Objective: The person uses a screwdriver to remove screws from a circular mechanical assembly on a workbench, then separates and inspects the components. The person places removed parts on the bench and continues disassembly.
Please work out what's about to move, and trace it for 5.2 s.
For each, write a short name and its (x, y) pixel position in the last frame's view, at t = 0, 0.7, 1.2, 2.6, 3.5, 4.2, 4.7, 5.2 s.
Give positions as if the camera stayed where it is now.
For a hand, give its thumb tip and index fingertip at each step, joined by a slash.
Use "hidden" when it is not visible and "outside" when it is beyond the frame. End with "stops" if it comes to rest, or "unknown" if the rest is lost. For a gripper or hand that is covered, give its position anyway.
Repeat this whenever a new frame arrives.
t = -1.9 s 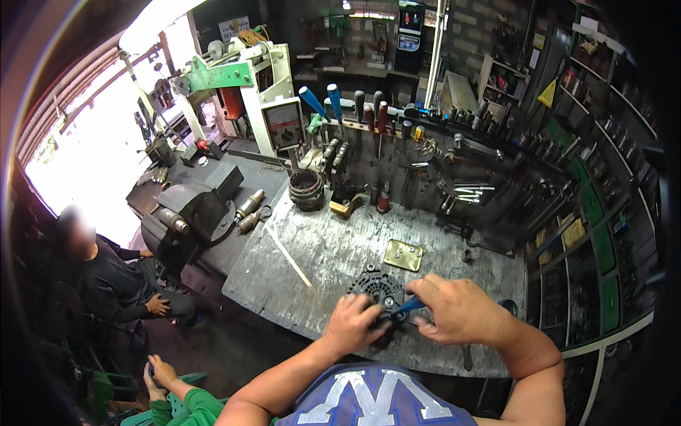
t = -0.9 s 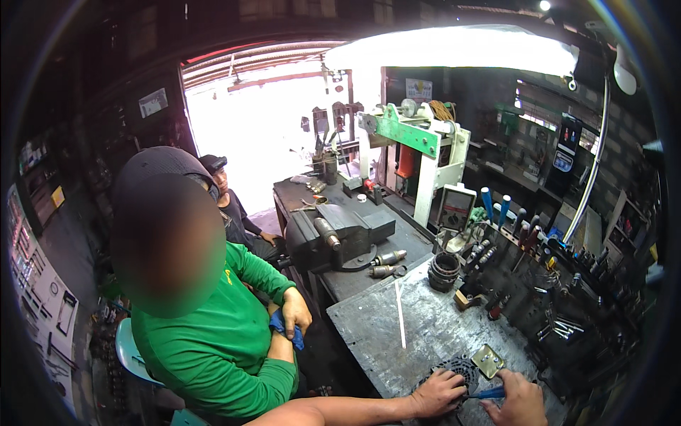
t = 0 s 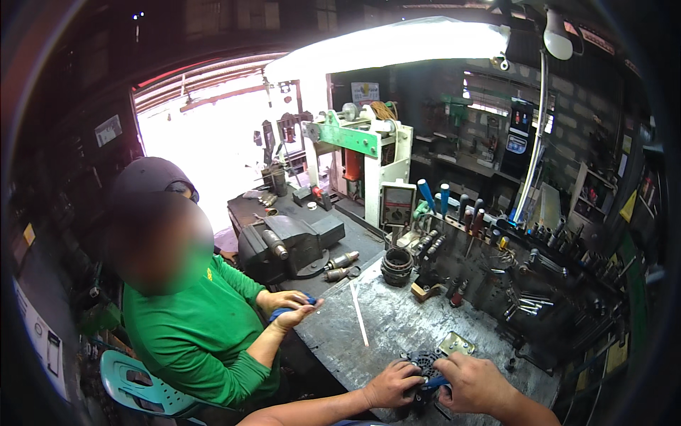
blue-handled screwdriver: (435, 382) (443, 384) (434, 399) (446, 380) (431, 378) (432, 379) (434, 379) (437, 383)
left hand: (412, 394)/(424, 378) (410, 395)/(420, 381) (408, 396)/(410, 390) (406, 391)/(409, 382) stops
right hand: (435, 390)/(440, 370) (430, 392)/(431, 378) (427, 400)/(432, 391) (435, 386)/(447, 371) (436, 384)/(447, 376) (439, 392)/(443, 375) (440, 390)/(442, 373) (439, 395)/(448, 376)

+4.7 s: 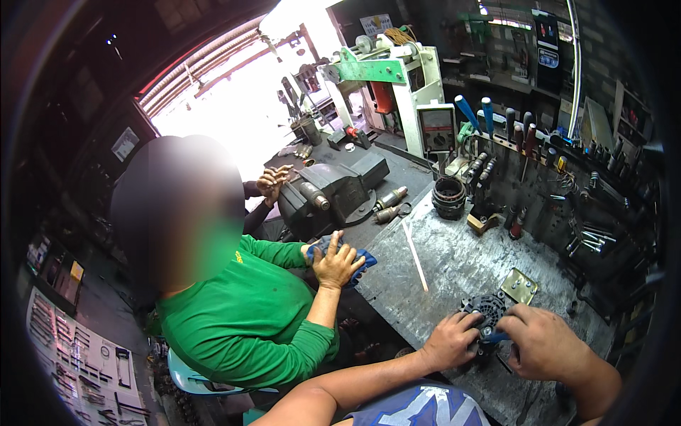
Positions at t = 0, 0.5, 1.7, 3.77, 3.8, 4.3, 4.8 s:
blue-handled screwdriver: (497, 338) (500, 340) (540, 355) (548, 342) (552, 336) (530, 307) (526, 304)
left hand: (472, 347)/(473, 334) (472, 346)/(473, 335) (468, 345)/(469, 337) (465, 350)/(469, 293) (463, 350)/(468, 294) (460, 351)/(468, 297) (458, 351)/(468, 301)
right hand: (503, 350)/(506, 331) (502, 354)/(512, 332) (545, 351)/(550, 338) (567, 321)/(565, 309) (575, 317)/(572, 304) (553, 295)/(546, 283) (546, 291)/(540, 281)

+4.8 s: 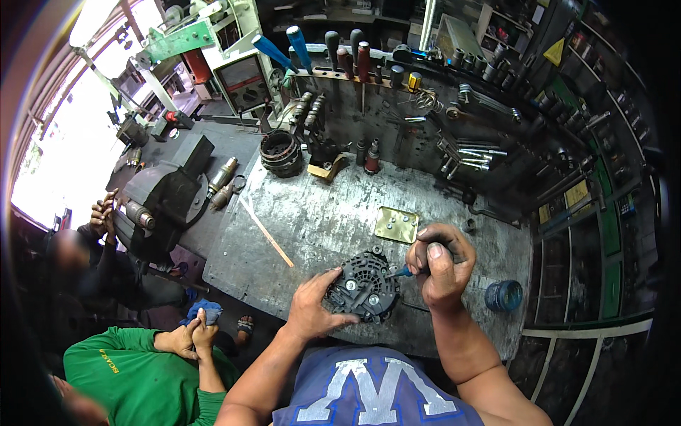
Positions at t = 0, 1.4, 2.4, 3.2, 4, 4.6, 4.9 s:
blue-handled screwdriver: (408, 271) (393, 256) (402, 265) (408, 281) (404, 281) (403, 272) (414, 254)
left hand: (356, 321)/(339, 269) (360, 323)/(352, 277) (357, 319)/(348, 254) (366, 322)/(329, 264) (350, 308)/(338, 266) (369, 285)/(370, 254) (399, 274)/(401, 255)
right hand: (431, 247)/(418, 237) (391, 255)/(383, 251) (424, 266)/(393, 258) (422, 287)/(431, 273) (413, 286)/(418, 261) (429, 279)/(418, 255) (422, 264)/(421, 238)

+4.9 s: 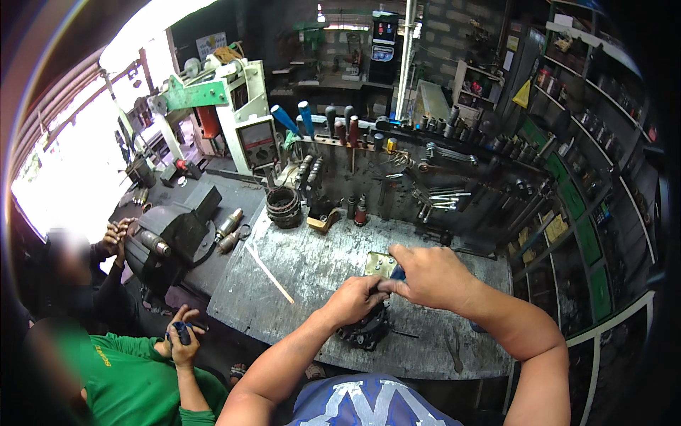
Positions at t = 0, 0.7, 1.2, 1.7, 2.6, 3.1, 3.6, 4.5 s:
blue-handled screwdriver: (397, 275) (383, 284) (386, 288) (386, 274) (390, 278) (392, 281) (391, 290) (390, 284)
left hand: (387, 297)/(388, 282) (381, 295)/(374, 284) (381, 295)/(376, 280) (377, 295)/(377, 275) (385, 297)/(379, 274) (373, 332)/(363, 286) (372, 330)/(364, 289) (386, 292)/(377, 279)
right hand: (404, 282)/(401, 262) (390, 285)/(386, 269) (379, 291)/(380, 267) (392, 280)/(395, 265) (377, 285)/(385, 265) (390, 284)/(381, 261) (392, 293)/(388, 274) (398, 285)/(394, 264)

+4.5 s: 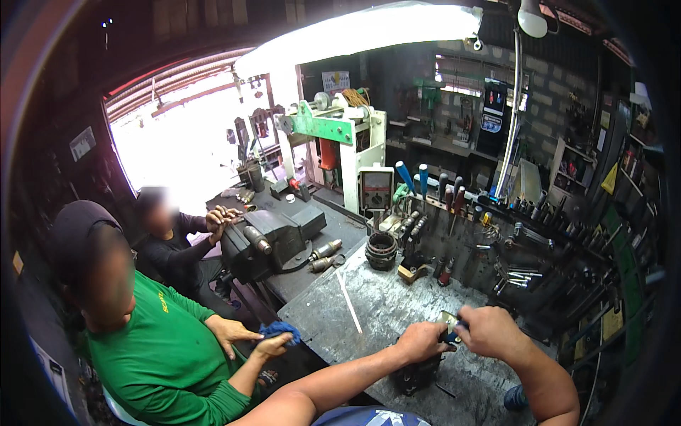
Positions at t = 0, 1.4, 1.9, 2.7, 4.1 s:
blue-handled screwdriver: (453, 334) (465, 326) (475, 310) (500, 408) (442, 409)
round black plastic alternator cover: (422, 353) (425, 353) (420, 323) (439, 323) (415, 307)
left hand: (446, 345)/(442, 333) (429, 368)/(439, 331) (423, 347)/(433, 319) (441, 301)/(447, 315) (422, 320)/(419, 302)
right hand: (459, 336)/(462, 320) (463, 332)/(471, 310) (475, 314)/(494, 297) (514, 409)/(519, 409) (432, 409)/(437, 391)

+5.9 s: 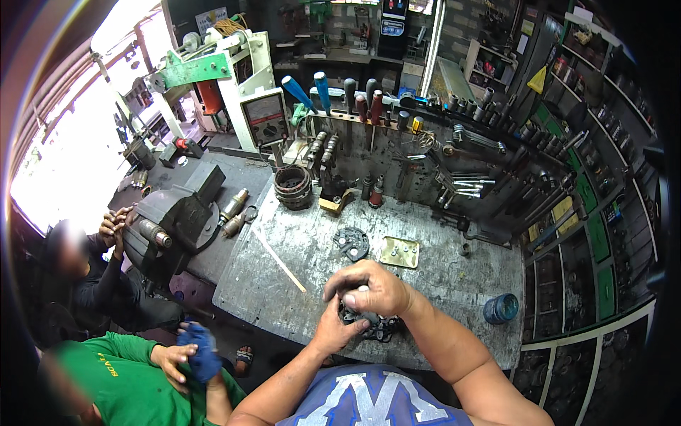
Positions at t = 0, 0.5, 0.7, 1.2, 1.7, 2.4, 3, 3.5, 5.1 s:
blue-handled screwdriver: hidden hidden (369, 276) hidden hidden hidden (422, 304) (415, 297) (427, 324)
left hand: (369, 323)/(350, 290) (368, 322)/(350, 288) (367, 319)/(352, 287) (363, 308)/(362, 274) (386, 334)/(355, 282) (383, 340)/(360, 287) (370, 343)/(359, 283) (380, 343)/(359, 294) (371, 339)/(361, 284)
right hand: (348, 301)/(330, 297) (344, 274)/(340, 281) (343, 268)/(342, 273) (361, 255)/(346, 256) (398, 256)/(394, 263) (396, 298)/(401, 296) (430, 312)/(426, 310) (438, 293)/(434, 299) (422, 338)/(399, 334)

